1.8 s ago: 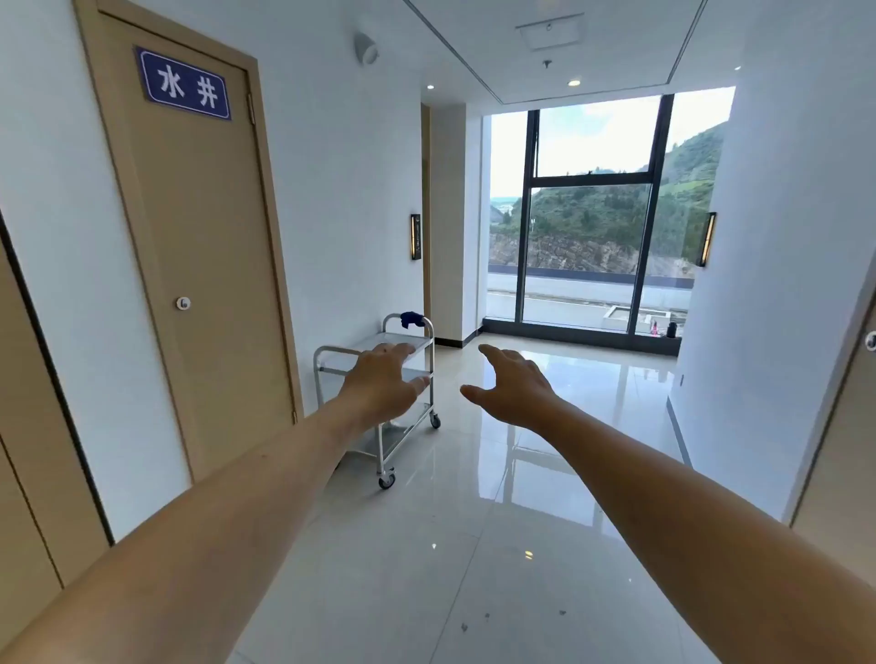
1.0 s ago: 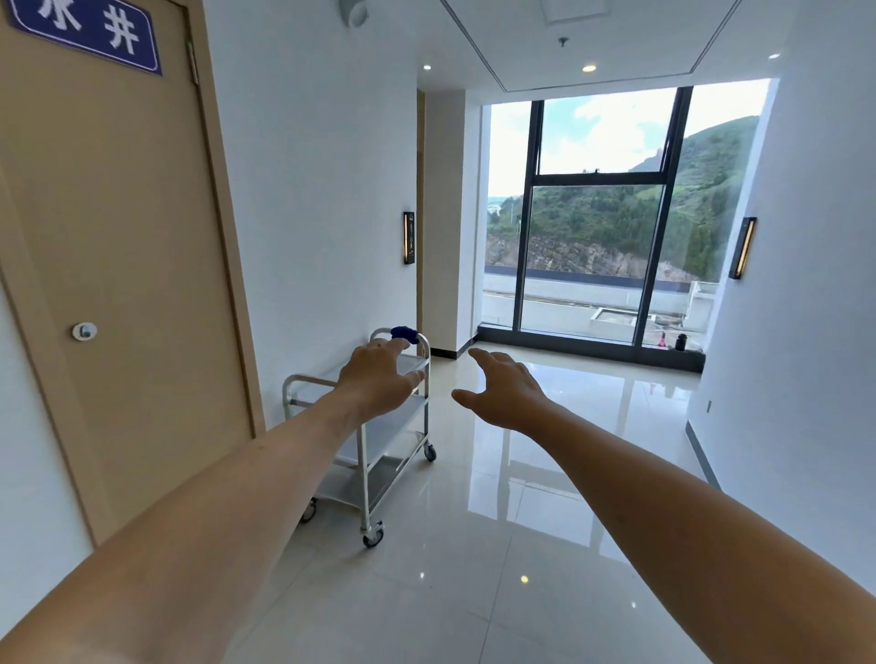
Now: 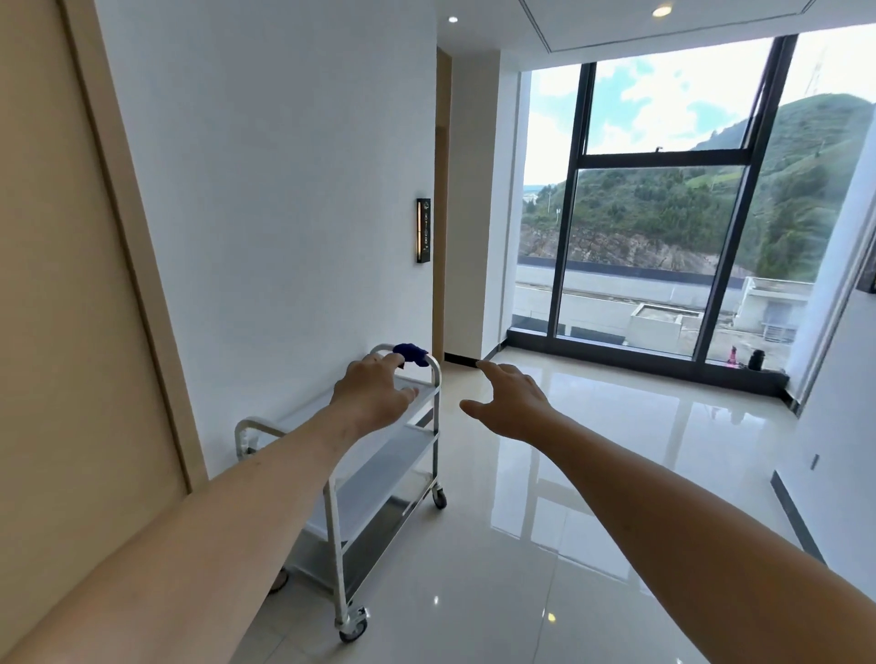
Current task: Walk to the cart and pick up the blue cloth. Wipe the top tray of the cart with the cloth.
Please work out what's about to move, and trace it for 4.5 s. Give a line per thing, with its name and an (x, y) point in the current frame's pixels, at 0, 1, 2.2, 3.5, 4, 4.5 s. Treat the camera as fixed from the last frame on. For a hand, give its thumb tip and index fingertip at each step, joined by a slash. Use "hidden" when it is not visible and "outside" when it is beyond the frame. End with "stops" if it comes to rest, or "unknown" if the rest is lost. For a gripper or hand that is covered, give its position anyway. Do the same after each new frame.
left hand: (413, 385)/(399, 357) (412, 316)/(403, 306) (417, 318)/(412, 315) (391, 352)/(381, 352) (404, 365)/(392, 367) (399, 364)/(385, 366)
right hand: (462, 400)/(478, 362) (430, 329)/(440, 312) (432, 324)/(432, 319) (408, 355)/(398, 347) (409, 349)/(401, 345) (408, 346)/(401, 341)

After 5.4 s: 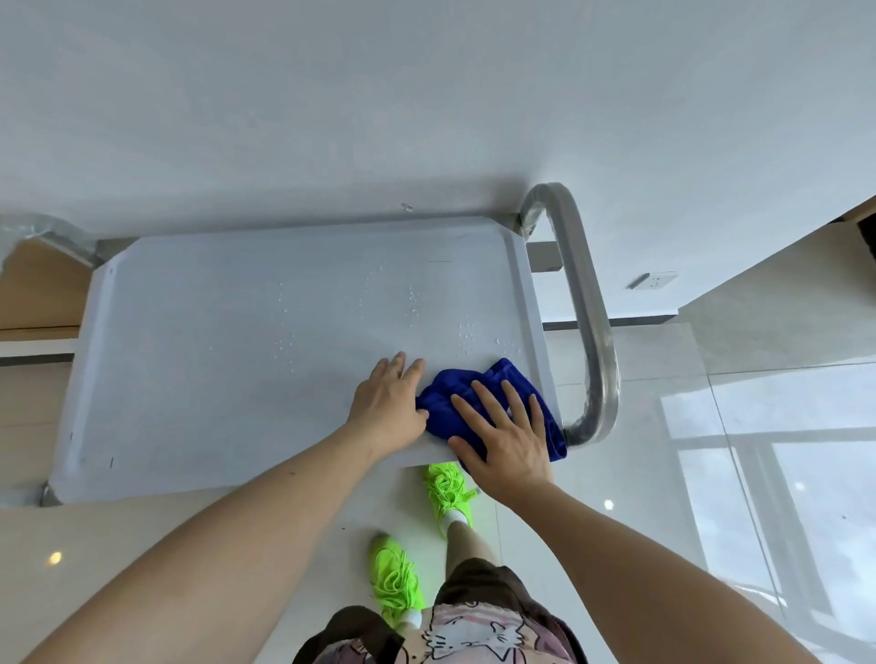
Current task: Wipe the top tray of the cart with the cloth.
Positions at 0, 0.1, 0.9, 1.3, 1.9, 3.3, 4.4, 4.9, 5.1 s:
blue cloth: (490, 408) (494, 403) (466, 274) (458, 246) (477, 315) (376, 339) (350, 275) (323, 380) (291, 422)
left hand: (425, 407)/(417, 355) (426, 410)/(423, 348) (410, 410)/(405, 311) (410, 411)/(405, 315) (410, 410)/(396, 324) (284, 338)/(290, 297) (285, 349)/(298, 308) (225, 412)/(245, 343) (227, 419)/(243, 345)
right hand: (452, 434)/(457, 395) (447, 435)/(456, 390) (422, 284)/(448, 249) (416, 250)/(442, 219) (439, 322)/(464, 287) (329, 351)/(354, 307) (308, 288)/(332, 254) (278, 381)/(316, 346) (245, 426)/(288, 387)

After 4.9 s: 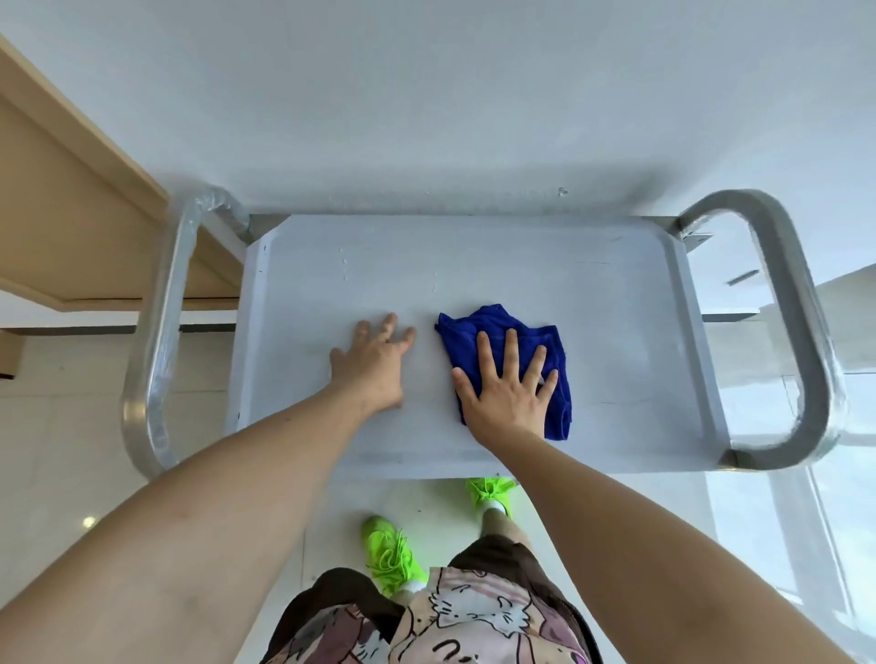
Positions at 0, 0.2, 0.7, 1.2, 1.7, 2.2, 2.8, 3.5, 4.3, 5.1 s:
blue cloth: (506, 370) (484, 410) (452, 433) (451, 405) (425, 305) (382, 252) (359, 323) (342, 446) (302, 362) (289, 259)
left hand: (396, 396)/(410, 327) (398, 404)/(408, 329) (389, 372)/(402, 322) (359, 339)/(354, 304) (360, 336)/(353, 299) (333, 360)/(303, 329) (294, 367)/(294, 312) (295, 366)/(285, 325) (252, 388)/(230, 364) (305, 417)/(255, 387)
right hand: (458, 369)/(486, 333) (433, 413)/(463, 374) (398, 451)/(422, 408) (402, 419)/(423, 373) (377, 315)/(402, 274) (338, 265)/(356, 227) (313, 342)/(329, 299) (289, 481)/(311, 430) (258, 396)/(255, 341) (239, 277)/(254, 239)

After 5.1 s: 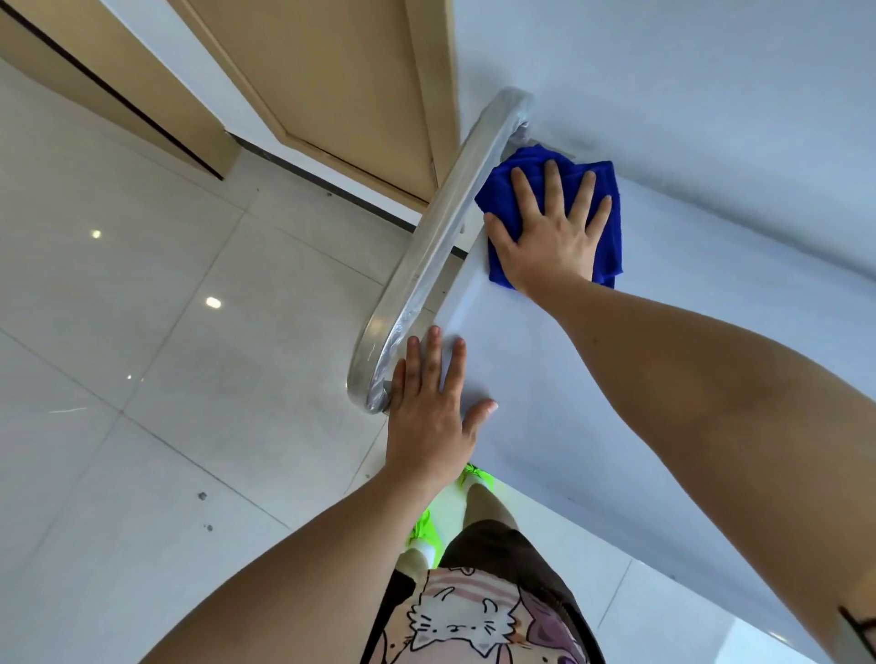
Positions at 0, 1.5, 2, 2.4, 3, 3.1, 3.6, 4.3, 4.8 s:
blue cloth: (552, 216) (793, 340) outside outside outside outside (792, 444) (581, 341) (498, 345)
left hand: (488, 399)/(453, 339) (725, 478)/(727, 424) (798, 521)/(794, 447) (799, 520)/(794, 446) (796, 518)/(797, 449) (791, 520)/(800, 453) (581, 440)/(558, 388) (490, 465)/(479, 423) (446, 454)/(447, 431)
right hand: (493, 213)/(523, 172) (747, 323)/(781, 282) outside outside outside (875, 502)/outside (731, 413)/(779, 381) (523, 328)/(563, 287) (442, 341)/(476, 295)

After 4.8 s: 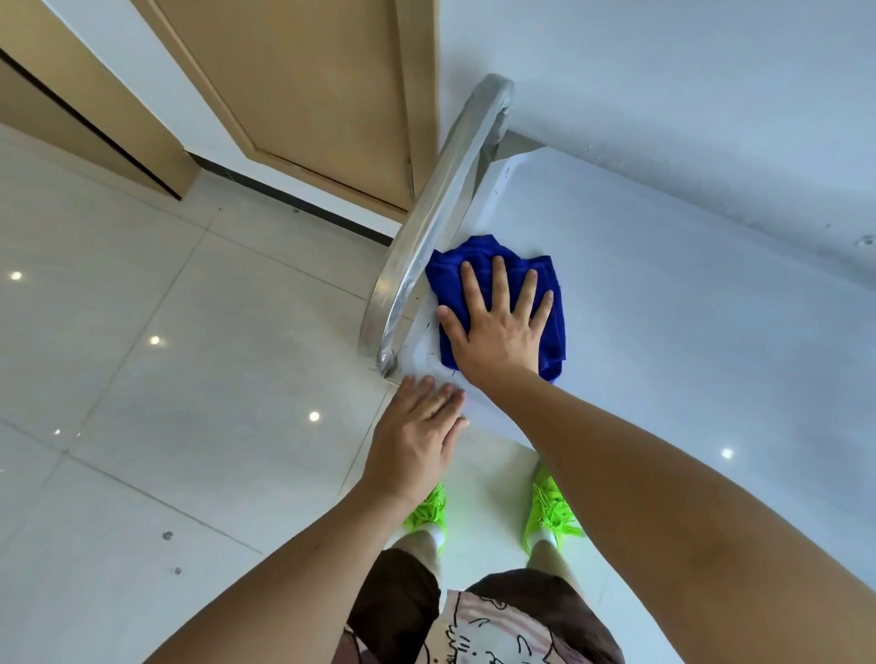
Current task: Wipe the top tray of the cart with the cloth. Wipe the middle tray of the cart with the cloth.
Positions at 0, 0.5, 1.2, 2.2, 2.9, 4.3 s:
blue cloth: (497, 305) (502, 351) (774, 508) (816, 543) (445, 393) (481, 386)
left hand: (457, 413)/(455, 391) (425, 434)/(442, 403) (653, 523)/(681, 484) (646, 542)/(658, 525) (324, 505)/(336, 480) (450, 364)/(450, 352)
right hand: (446, 304)/(472, 263) (457, 363)/(476, 315) (728, 509)/(753, 458) (770, 525)/(817, 522) (402, 413)/(424, 378) (445, 388)/(454, 355)

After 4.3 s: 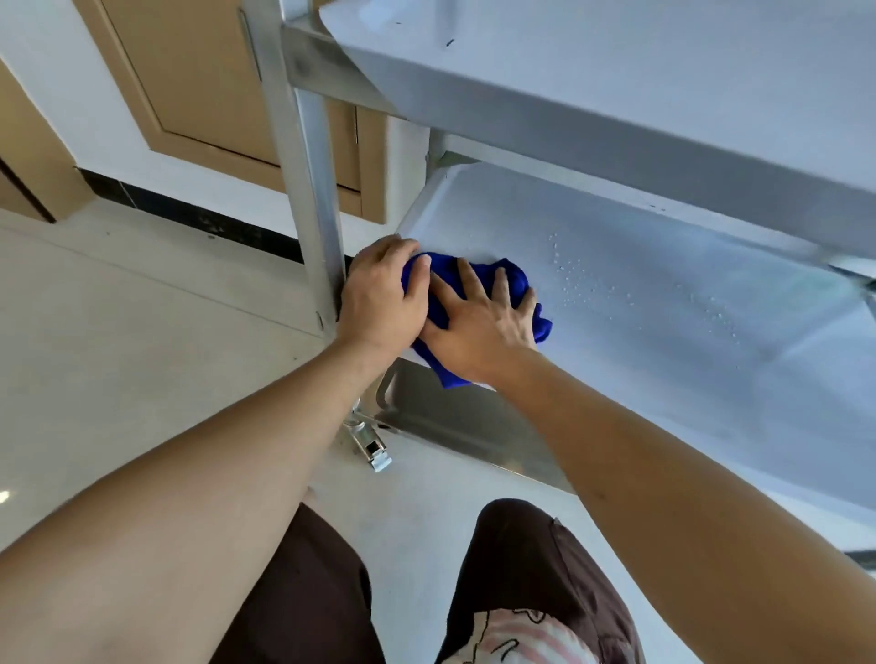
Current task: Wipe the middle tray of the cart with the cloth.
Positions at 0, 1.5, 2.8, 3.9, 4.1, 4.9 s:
blue cloth: (472, 309) (482, 203) (577, 376) (580, 215) (586, 229) (641, 379)
left hand: (420, 255)/(417, 254) (445, 279)/(432, 262) (504, 288)/(500, 262) (539, 305)/(521, 292) (540, 305)/(521, 299) (540, 310)/(525, 309)
right hand: (413, 309)/(423, 267) (444, 193)/(466, 178) (524, 369)/(546, 324) (549, 200)/(566, 187) (554, 215)/(571, 200) (601, 364)/(618, 331)

